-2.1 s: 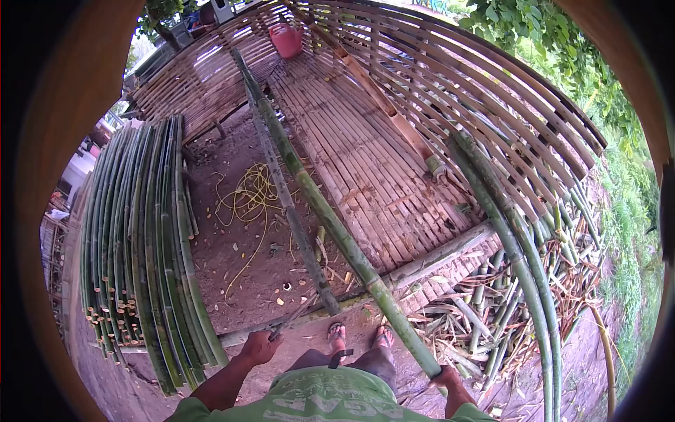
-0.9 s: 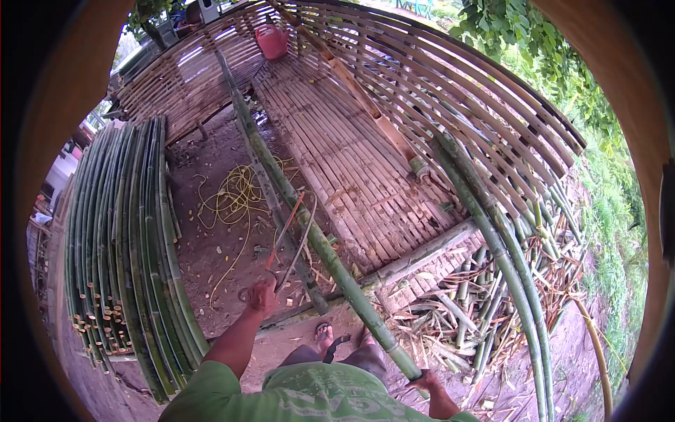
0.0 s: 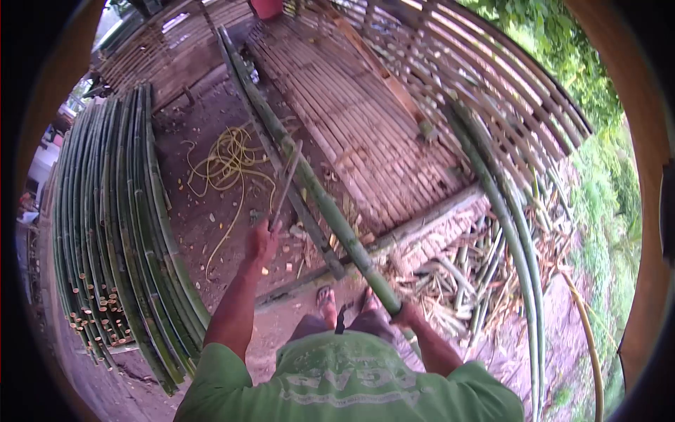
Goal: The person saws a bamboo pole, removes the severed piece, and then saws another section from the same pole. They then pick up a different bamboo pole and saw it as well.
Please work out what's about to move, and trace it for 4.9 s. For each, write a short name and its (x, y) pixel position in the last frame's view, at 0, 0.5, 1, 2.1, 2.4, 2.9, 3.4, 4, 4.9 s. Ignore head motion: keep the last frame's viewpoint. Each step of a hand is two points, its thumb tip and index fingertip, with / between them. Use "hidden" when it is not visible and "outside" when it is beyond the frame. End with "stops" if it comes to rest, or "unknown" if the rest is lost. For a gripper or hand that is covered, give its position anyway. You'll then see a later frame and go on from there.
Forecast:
hacksaw: (286, 188) (340, 282) (356, 280) (324, 315) (320, 322) (337, 319) (349, 305) (342, 317) (332, 325)
mottled green bamboo pole: (301, 169) (316, 192) (319, 194) (305, 207) (305, 208) (308, 208) (303, 204) (289, 179) (296, 201)
left hand: (278, 223)/(268, 228) (307, 312)/(294, 316) (319, 309)/(310, 312) (286, 340)/(276, 340) (282, 346)/(272, 346) (301, 348)/(292, 348) (318, 330)/(311, 329) (313, 344)/(306, 340) (301, 359)/(294, 355)
right hand: (390, 323)/(399, 310) (390, 322)/(396, 313) (391, 322)/(396, 312) (353, 346)/(362, 333) (356, 342)/(362, 332) (357, 340)/(363, 331) (355, 341)/(361, 330) (355, 337)/(365, 324) (352, 339)/(364, 323)

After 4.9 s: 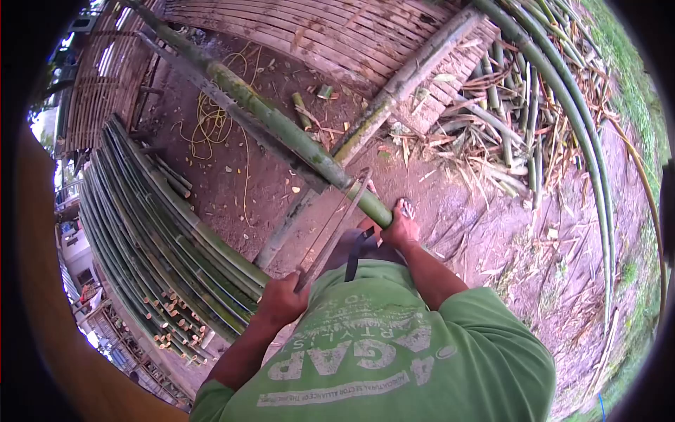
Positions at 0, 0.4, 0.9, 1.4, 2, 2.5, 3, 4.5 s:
hacksaw: (335, 227) (337, 226) (336, 229) (341, 215) (367, 173) (362, 188) (338, 215) (349, 192)
mottled green bamboo pole: (258, 108) (265, 114) (267, 116) (271, 116) (272, 123) (270, 123) (263, 124) (260, 135)
left hand: (308, 283)/(301, 280) (310, 280)/(302, 276) (308, 279)/(301, 273) (313, 266)/(307, 264) (346, 216)/(339, 209) (341, 228)/(330, 228) (311, 269)/(302, 266) (332, 233)/(325, 234)

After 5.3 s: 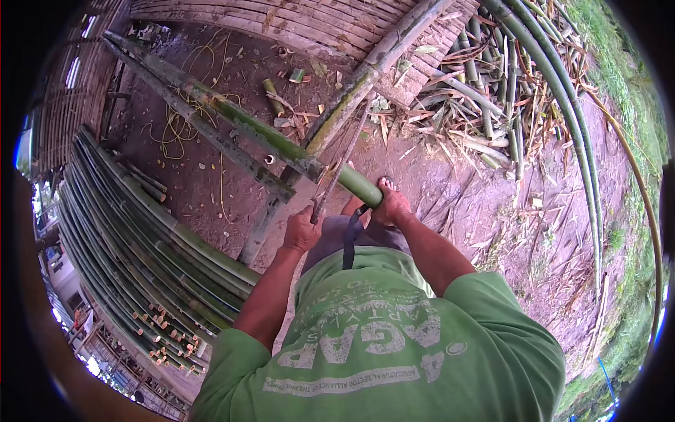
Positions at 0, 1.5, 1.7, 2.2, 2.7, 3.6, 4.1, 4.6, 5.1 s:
hacksaw: (344, 156) (306, 311) (310, 294) (251, 301) (217, 303) (215, 306) (215, 258) (234, 230) (266, 175)
mottled green bamboo pole: (230, 111) (161, 146) (161, 146) (124, 177) (165, 167) (169, 188) (153, 173) stops
long green bamboo pole section: hidden (382, 159) (324, 116) (341, 145) (341, 145) (341, 145) (335, 136) (331, 108) (277, 55)
left hand: (323, 214)/(313, 218) (311, 319)/(306, 321) (312, 343)/(308, 350) (272, 347)/(276, 353) (238, 342)/(245, 349) (243, 341)/(252, 345) (227, 291)/(236, 297) (240, 257)/(247, 268) (264, 214)/(261, 228)
right hand: (376, 213)/(379, 194) (335, 127)/(345, 101) (304, 135)/(298, 103) (251, 256)/(253, 215) (284, 249)/(284, 221) (277, 276)/(267, 251) (371, 207)/(385, 172) (392, 182)/(401, 161) (400, 151)/(411, 111)

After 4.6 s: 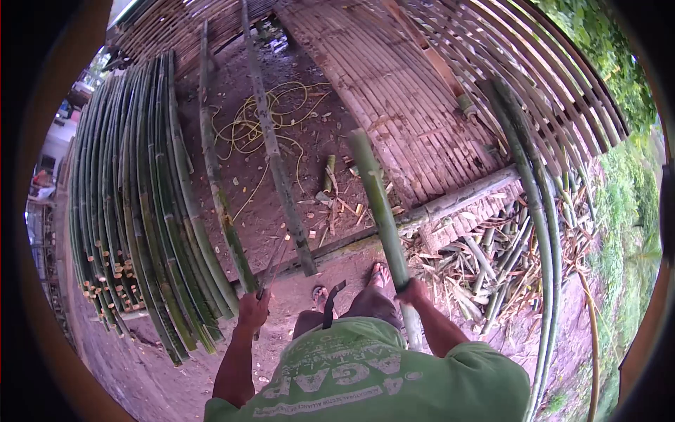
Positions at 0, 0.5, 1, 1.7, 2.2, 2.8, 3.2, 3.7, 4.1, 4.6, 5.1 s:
hacksaw: (270, 269) (322, 249) (329, 239) (324, 227) (314, 231) (315, 236) (313, 243) (311, 251) (306, 273) (321, 253) (351, 257)
long green bamboo pole section: (385, 227) (377, 167) (353, 114) (315, 106) (315, 85) (306, 94) (322, 110) (345, 137) (347, 140) (351, 166) (341, 165)
left hand: (265, 292)/(261, 302) (307, 276)/(296, 283) (317, 256)/(302, 259) (312, 244)/(299, 248) (303, 259)/(299, 261) (302, 256)/(294, 259) (295, 258)/(284, 257) (299, 290)/(289, 296) (298, 314)/(289, 319) (281, 305)/(271, 307) (308, 289)/(299, 287)
right hand: (395, 299)/(408, 287) (413, 282)/(434, 257) (393, 253)/(408, 235) (394, 278)/(408, 265) (339, 129)/(352, 121) (386, 251)/(402, 220) (403, 324)/(418, 313) (425, 315)/(435, 305) (402, 279)/(413, 270) (389, 277)/(399, 272) (384, 278)/(396, 267)

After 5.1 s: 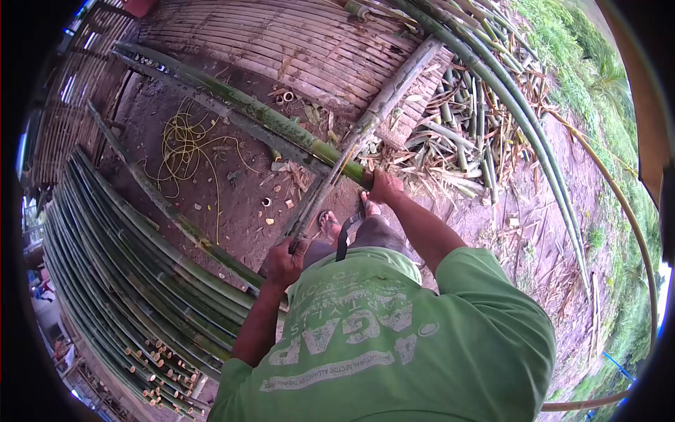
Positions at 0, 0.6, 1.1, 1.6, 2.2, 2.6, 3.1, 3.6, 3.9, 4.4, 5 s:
hacksaw: (326, 188) (337, 182) (341, 172) (340, 173) (356, 210) (351, 220) (354, 212) (362, 206) (353, 217) (354, 214) (350, 196)
long green bamboo pole section: (269, 118) (271, 119) (274, 117) (276, 117) (289, 138) (291, 137) (293, 137) (297, 140) (296, 137) (296, 135) (305, 128)
left hand: (306, 241)/(298, 247) (312, 227)/(304, 232) (315, 217)/(309, 222) (311, 222)/(306, 228) (334, 251)/(326, 258) (325, 276)/(316, 286) (328, 262)/(318, 272) (338, 248)/(328, 256) (327, 269)/(320, 275) (330, 257)/(321, 266) (321, 246)/(312, 253)
right hand: (372, 194)/(376, 177) (368, 186)/(367, 177) (370, 185)/(372, 179) (370, 185)/(369, 178) (385, 213)/(386, 205) stops

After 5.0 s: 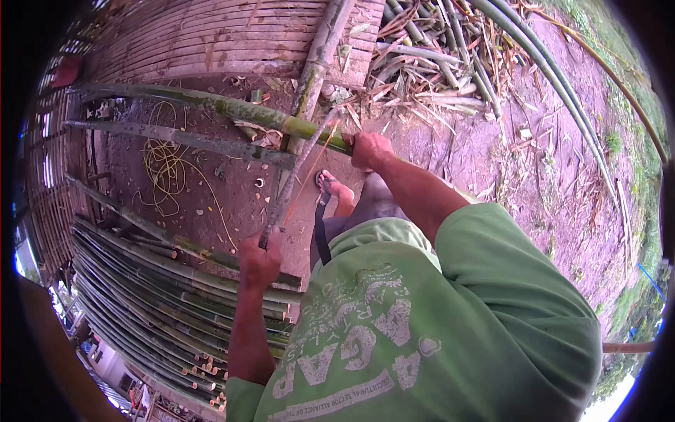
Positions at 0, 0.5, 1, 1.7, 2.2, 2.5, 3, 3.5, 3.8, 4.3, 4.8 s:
hacksaw: (299, 174) (311, 190) (323, 175) (328, 153) (327, 157) (314, 189) (302, 216) (303, 211) (306, 197) (305, 199) (324, 155)
long green bamboo pole section: (243, 111) (241, 130) (237, 130) (235, 134) (228, 141) (228, 149) (228, 149) (231, 142) (234, 140) stops
left hand: (282, 243)/(278, 251) (293, 240)/(287, 252) (307, 226)/(301, 231) (313, 200)/(311, 203) (321, 197)/(314, 201) (306, 241)/(296, 251) (292, 278)/(283, 286) (292, 275)/(285, 287) (294, 255)/(288, 265) (291, 255)/(285, 264) (306, 200)/(303, 207)
right hand: (361, 166)/(359, 160) (350, 182)/(353, 174) (356, 183)/(355, 175) (350, 183)/(352, 173) (351, 187)/(350, 177) (351, 191)/(349, 182) (349, 191)/(350, 181) (349, 187)/(349, 171) (352, 179)/(352, 165) (349, 184)/(351, 172) (350, 187)/(350, 175)

